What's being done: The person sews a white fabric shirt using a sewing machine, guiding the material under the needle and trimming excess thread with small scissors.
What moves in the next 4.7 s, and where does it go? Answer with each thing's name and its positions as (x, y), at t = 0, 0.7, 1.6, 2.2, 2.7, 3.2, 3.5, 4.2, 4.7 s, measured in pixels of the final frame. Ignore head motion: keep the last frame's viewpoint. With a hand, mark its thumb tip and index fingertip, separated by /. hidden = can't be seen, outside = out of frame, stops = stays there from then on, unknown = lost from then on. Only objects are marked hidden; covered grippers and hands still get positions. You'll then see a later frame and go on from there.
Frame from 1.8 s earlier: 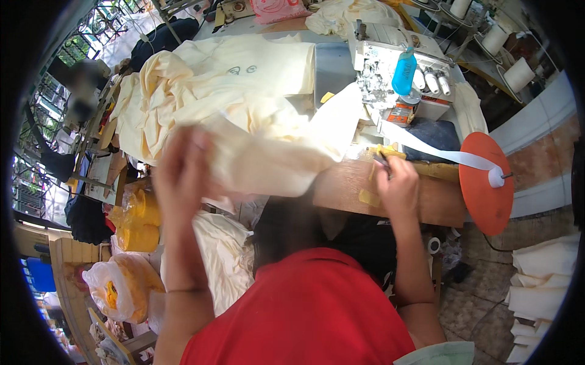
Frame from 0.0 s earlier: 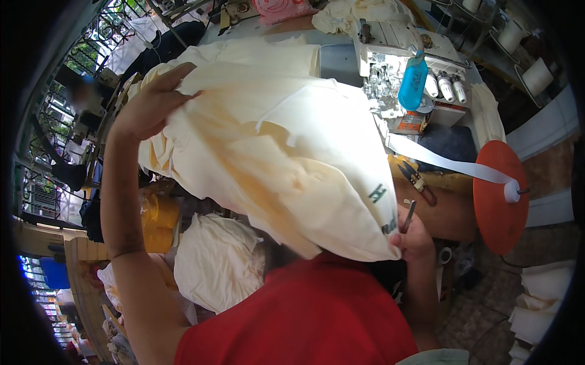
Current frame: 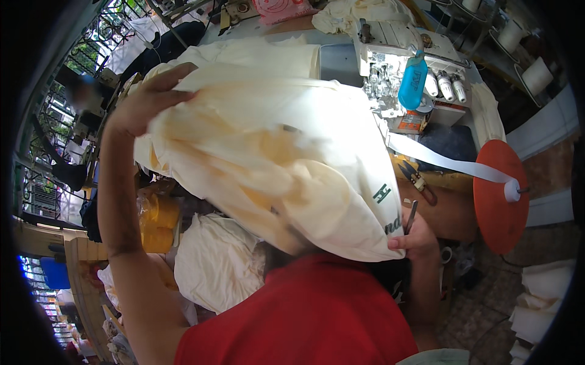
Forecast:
metal tweezers: (411, 217) (441, 206) (425, 226) (413, 238) (415, 248) (377, 241) (375, 198) (331, 166) (299, 146)
cream printed shirt: (292, 164) (292, 149) (322, 201) (236, 119) (298, 29) stops
cream shirt panel with green logo: (175, 104) (175, 104) (175, 104) (175, 104) (175, 104) (144, 95) (171, 27) (282, 162) (223, 127)
left hand: (191, 97)/(200, 76) (222, 25)/(218, 13) (268, 264)/(279, 250) (189, 12)/outside (234, 12)/(235, 5) (100, 51)/(99, 47) unknown
right hand: (391, 235)/(382, 206) (421, 203)/(418, 197) (348, 266)/(344, 258) (400, 236)/(389, 237) (402, 246)/(395, 249) (364, 243)/(359, 246) (345, 200)/(347, 195) (318, 177)/(311, 166) (309, 193)/(307, 179)

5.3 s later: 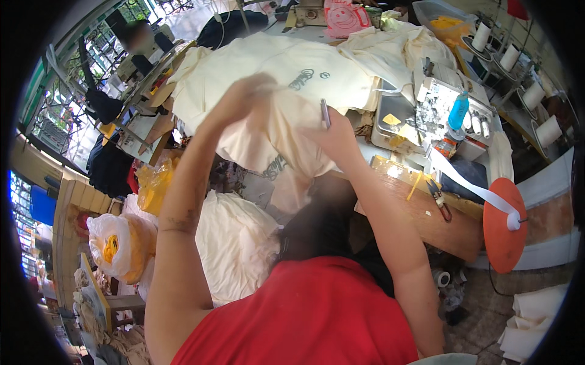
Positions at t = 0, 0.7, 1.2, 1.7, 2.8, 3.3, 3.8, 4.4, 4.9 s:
metal tweezers: (325, 114) (339, 107) (370, 59) (380, 77) (352, 126) (460, 205) (434, 194) (464, 203) (426, 193)
cream shirt panel with green logo: (279, 141) (234, 105) (294, 128) (306, 121) (268, 145) (303, 164) (323, 133) (336, 132) (322, 141)
left hand: (265, 93)/(272, 86) outside (352, 89)/(351, 71) (357, 72)/(352, 65) (194, 111)/(201, 94) (185, 60)/(185, 54) (403, 168)/(404, 161) (433, 127)/(432, 124) (404, 122)/(406, 116)
right hand: (306, 129)/(316, 113) (338, 127)/(344, 118) (351, 77)/(359, 72) (360, 82)/(365, 84) (315, 137)/(323, 143) (432, 197)/(428, 185) (408, 181)/(410, 166) (453, 180)/(447, 177) (404, 184)/(401, 186)

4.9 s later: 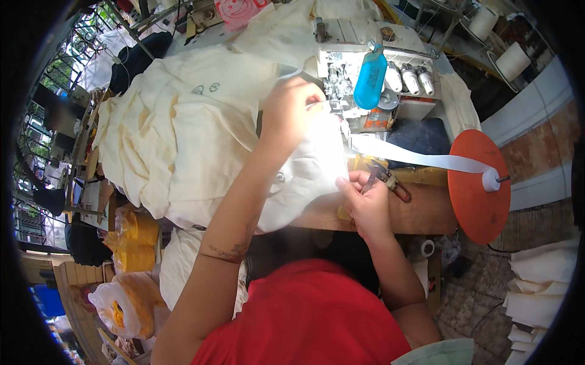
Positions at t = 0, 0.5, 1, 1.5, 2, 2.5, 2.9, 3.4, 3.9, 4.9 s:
metal tweezers: (370, 181) (377, 207) (374, 195) (371, 184) (398, 226) (327, 255) (318, 276) (348, 231) (374, 187) (419, 151)
cream shirt panel with green logo: (229, 164) (236, 174) (234, 173) (231, 174) (254, 183) (254, 183) (254, 183) (254, 183) (254, 183) hidden
plain cream shirt panel: hidden hidden hidden hidden (204, 280) (198, 287) (236, 277) (236, 211) (234, 180) (232, 163)
left hand: (318, 104)/(318, 96) (330, 149)/(331, 121) (326, 137)/(326, 110) (320, 132)/(321, 105) (216, 259)/(210, 261) (183, 257)/(194, 261) (228, 282)/(221, 273) (118, 160)/(107, 140) (320, 171)/(315, 162) (318, 114)/(325, 99)
right hand: (338, 179)/(337, 180) (345, 204)/(341, 206) (345, 190)/(342, 199) (346, 183)/(345, 188) (373, 223)/(367, 221) (300, 261)/(297, 248) (290, 271)/(276, 267) (417, 190)/(426, 184) (323, 201)/(329, 169) (429, 134)/(403, 139)

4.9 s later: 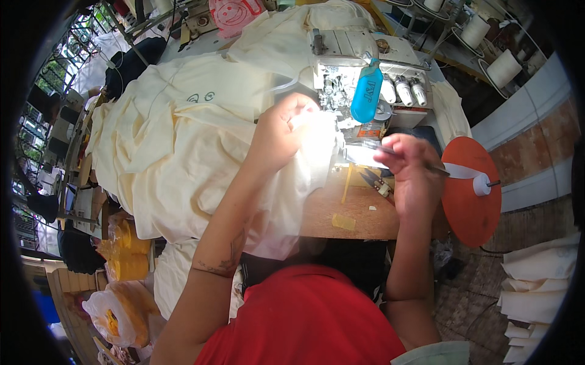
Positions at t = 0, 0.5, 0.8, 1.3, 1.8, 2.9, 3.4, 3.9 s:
metal tweezers: (411, 160) (391, 145) (393, 144) (388, 144) (381, 139) (400, 214) (363, 187) (351, 171)
plain cream shirt panel: (229, 173) (228, 176) (228, 175) (229, 170) (229, 163) (248, 183) (227, 178) (230, 174)
left hand: (313, 125)/(319, 109) (317, 130)/(324, 118) (321, 132)/(331, 118) (317, 126)/(316, 121) (318, 119)/(311, 119) (267, 153)/(268, 140) (318, 190)/(311, 153) (316, 180)/(324, 156)
right hand: (421, 143)/(396, 148) (377, 143)/(382, 134) (379, 141)/(384, 136) (368, 137)/(371, 135) (361, 129)/(365, 129) (367, 179)/(377, 176) (330, 182)/(331, 189) (325, 169)/(320, 164)

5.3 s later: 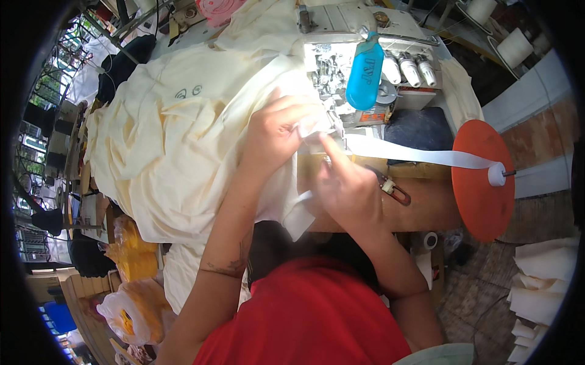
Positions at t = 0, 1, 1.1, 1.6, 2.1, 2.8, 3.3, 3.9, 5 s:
metal tweezers: (329, 164) (364, 213) (362, 205) (302, 170) (384, 224) (379, 168) (356, 151) (385, 197) (370, 198)
cream shirt panel with green logo: hidden hidden hidden (225, 215) (258, 216) (290, 201) (299, 156) hidden hidden
plain cream shirt panel: (215, 160) (208, 152) (206, 154) (192, 153) (185, 161) (195, 156) (195, 156) (260, 158) (219, 155)
left hand: (316, 120)/(318, 110) (304, 103)/(308, 93) (295, 101)/(303, 88) (166, 190)/(162, 177) (268, 158)/(257, 145) (308, 159)/(291, 158) (308, 110)/(298, 106) (281, 109)/(275, 120) (305, 113)/(311, 103)
right hand: (324, 169)/(325, 141) (360, 195)/(359, 168) (352, 192)/(350, 170) (271, 184)/(269, 177) (344, 224)/(340, 221) (340, 161)/(333, 164) (324, 145)/(325, 150) (351, 186)/(353, 177) (376, 171)/(355, 183)

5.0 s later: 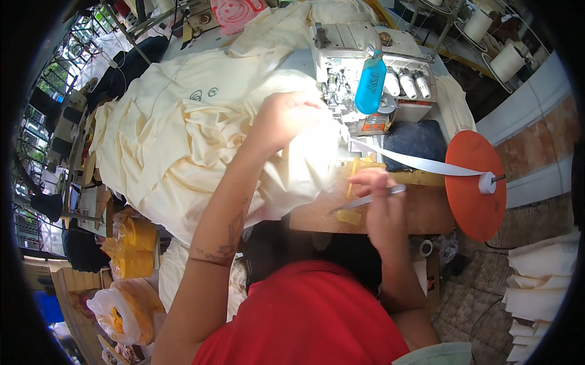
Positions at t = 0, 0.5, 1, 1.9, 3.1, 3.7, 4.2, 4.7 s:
metal tweezers: (370, 198) (402, 142) (400, 144) (386, 133) (384, 130) (356, 167) (371, 151) (362, 163)
left hand: (312, 120)/(318, 111) (324, 126)/(330, 113) (323, 125)/(323, 116) (320, 115)/(318, 113) (323, 107)/(319, 104) (315, 119)/(308, 98) (320, 129)/(313, 129) (321, 144)/(318, 135)
right hand: (376, 172)/(356, 185) (387, 139)/(391, 131) (384, 139)/(387, 134) (364, 124)/(367, 119) (365, 124)/(370, 120) (350, 168)/(354, 167) (336, 154)/(343, 146) (335, 161)/(333, 161)

